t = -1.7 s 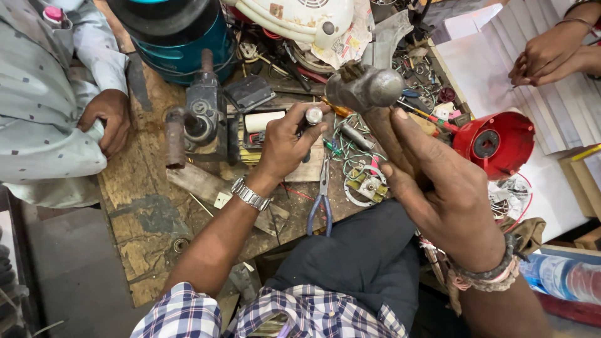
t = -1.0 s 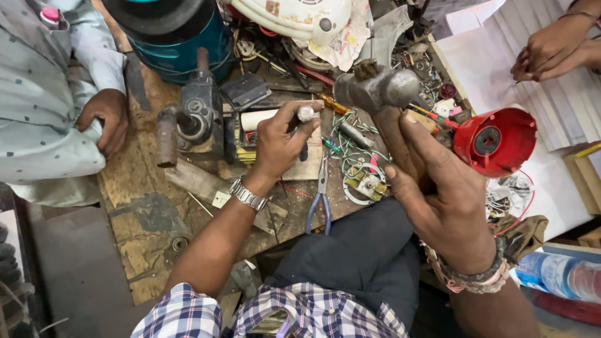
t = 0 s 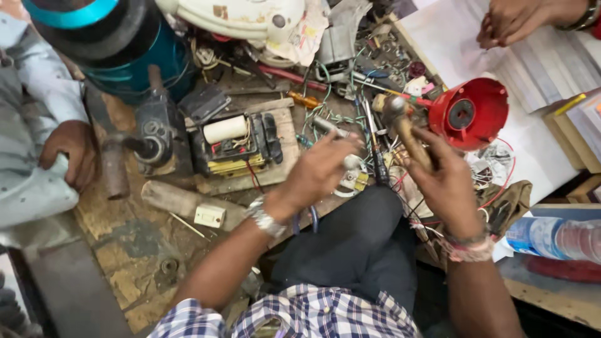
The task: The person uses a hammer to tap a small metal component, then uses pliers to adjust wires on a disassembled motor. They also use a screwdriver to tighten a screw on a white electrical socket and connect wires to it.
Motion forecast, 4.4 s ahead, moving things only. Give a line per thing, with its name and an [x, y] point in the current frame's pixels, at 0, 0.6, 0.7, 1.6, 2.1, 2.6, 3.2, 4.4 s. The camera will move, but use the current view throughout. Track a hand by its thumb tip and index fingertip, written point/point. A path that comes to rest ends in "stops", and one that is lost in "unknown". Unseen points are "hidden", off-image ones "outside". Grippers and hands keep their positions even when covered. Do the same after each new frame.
wooden-handled hammer: [406, 133] [388, 142] stops
blue-handled long-nose pliers: [305, 218] [305, 218] [307, 193] [366, 118] [403, 118] stops
left hand: [346, 164]/[359, 145] [302, 194]/[304, 181] [225, 190]/[225, 181] [179, 144]/[168, 118] [189, 137]/[168, 112] [199, 148]/[171, 114] [200, 147]/[171, 117] [141, 154]/[125, 146]
right hand: [404, 163]/[416, 130] [353, 174]/[353, 160] [309, 214]/[313, 189] [379, 146]/[370, 126] [272, 160]/[269, 111] [270, 145]/[279, 112] [286, 131]/[282, 117] [327, 213]/[329, 207]

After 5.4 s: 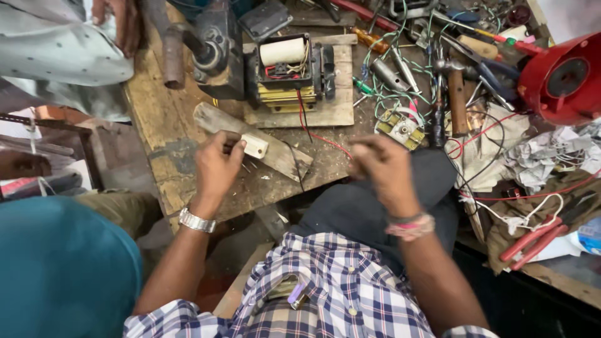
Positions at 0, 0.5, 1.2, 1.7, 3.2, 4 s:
narrow wooden board: [254, 143] [253, 140] [282, 130] [283, 132] [280, 138] [275, 144]
white electrical switch: [254, 146] [257, 147] [281, 138] [283, 138] [280, 148] [282, 159]
left hand: [246, 137]/[238, 130] [267, 151]/[248, 131] [287, 148]/[255, 128] [292, 160]/[279, 136] [281, 156]/[274, 149] [280, 146]/[278, 130]
right hand: [355, 144]/[344, 139] [295, 159]/[302, 146] [329, 146]/[339, 138] [327, 141]/[333, 134] [325, 150]/[331, 140] [321, 158]/[328, 146]

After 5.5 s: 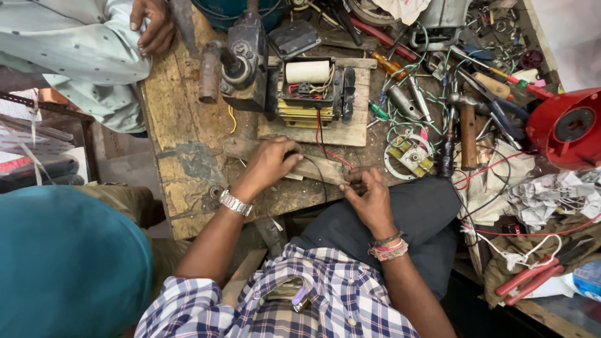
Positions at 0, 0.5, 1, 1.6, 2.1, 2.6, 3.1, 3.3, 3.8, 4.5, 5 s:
narrow wooden board: [289, 162] [287, 160] [291, 161] [291, 160] [291, 161] [295, 174] [299, 180] [298, 180] [299, 179] [303, 158] [302, 160]
white electrical switch: [294, 177] [292, 175] [292, 175] [293, 174] [296, 176] [298, 170] [300, 165] [299, 164] [299, 164] hidden hidden
left hand: [305, 156]/[302, 148] [305, 141]/[301, 138] [311, 143]/[307, 137] [305, 130]/[300, 125] [240, 132]/[227, 125] [223, 121]/[232, 126] [282, 197]/[280, 157] [286, 199]/[282, 162] [285, 196]/[284, 159] [299, 174]/[294, 149] [290, 167]/[295, 149]
right hand: [333, 176]/[340, 168] [333, 173]/[340, 165] [335, 173]/[343, 164] [335, 171]/[343, 163] [345, 167]/[352, 153] [392, 156]/[376, 162] [363, 157]/[365, 150] [353, 161]/[361, 150] [350, 163]/[359, 148] [371, 150]/[366, 150] [370, 154]/[368, 145]

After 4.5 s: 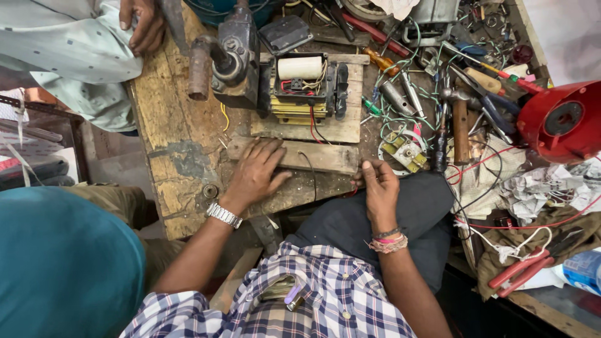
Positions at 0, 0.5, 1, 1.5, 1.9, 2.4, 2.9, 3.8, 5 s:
narrow wooden board: [294, 155] [293, 156] [301, 162] [298, 163] [298, 162] [297, 161] [298, 163] [308, 164] [317, 174]
white electrical switch: hidden hidden [297, 174] [302, 168] [302, 167] [301, 166] [305, 166] [315, 168] [319, 177]
black-handled screwdriver: [439, 146] [439, 146] [439, 146] [439, 146] [439, 146] [441, 161] [474, 162] [385, 183] [479, 189]
left hand: [290, 171]/[285, 146] [281, 164]/[287, 146] [283, 167]/[285, 152] [294, 182]/[296, 154] [300, 175]/[303, 152] [302, 170]/[299, 154] [310, 175]/[311, 152] [320, 176]/[316, 158] [274, 146]/[290, 182]
right hand: [361, 146]/[356, 146] [360, 150]/[358, 141] [424, 153]/[375, 147] [357, 164]/[353, 158] [429, 165]/[444, 148] [430, 163]/[448, 149] [486, 174]/[519, 170] [393, 189]/[420, 174] [474, 188]/[518, 199]

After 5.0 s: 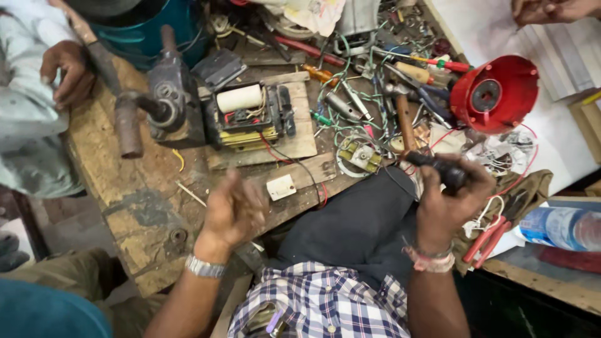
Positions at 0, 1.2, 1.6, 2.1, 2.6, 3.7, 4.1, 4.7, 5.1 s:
black-handled screwdriver: [427, 165] [379, 108] stops
small green screwdriver: [321, 118] [328, 110] [326, 178] [315, 184] hidden [314, 183] hidden hidden hidden
left hand: [230, 167]/[254, 198] [284, 190]/[275, 170] [285, 189]/[275, 172] [287, 190]/[275, 172] [287, 191]/[275, 174] [288, 189]/[275, 174] [282, 188]/[274, 174] stops
right hand: [424, 165]/[463, 166] [332, 104]/[335, 97] [327, 178]/[332, 171] [317, 186]/[324, 183] [291, 182]/[301, 180] [305, 185]/[309, 178] [295, 194]/[294, 190] [291, 201]/[294, 196] [288, 203]/[292, 196]

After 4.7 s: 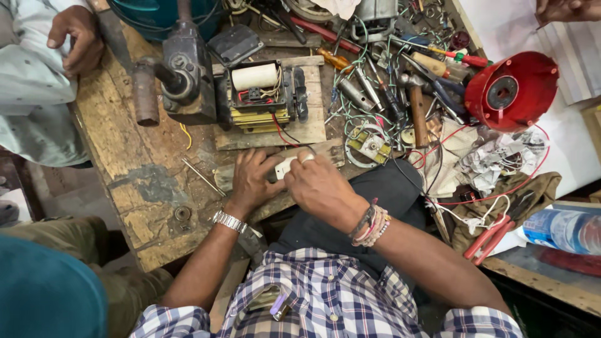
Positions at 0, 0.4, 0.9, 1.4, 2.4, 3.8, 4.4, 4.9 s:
white electrical switch: [285, 168] [287, 168] [287, 166] [288, 166] [290, 168] [270, 155] [266, 150] [263, 159]
left hand: [288, 177]/[282, 159] [288, 177]/[283, 159] [287, 176]/[283, 157] [293, 176]/[289, 155] [297, 176]/[291, 156] [283, 158]/[273, 144] [275, 153]/[271, 135] [266, 170]/[266, 142]
right hand: [296, 185]/[299, 181] [293, 187]/[296, 181] [297, 190]/[289, 170] [303, 186]/[302, 178] [313, 182]/[310, 165] [314, 159]/[316, 145] [308, 159]/[307, 153] [310, 164]/[312, 152]

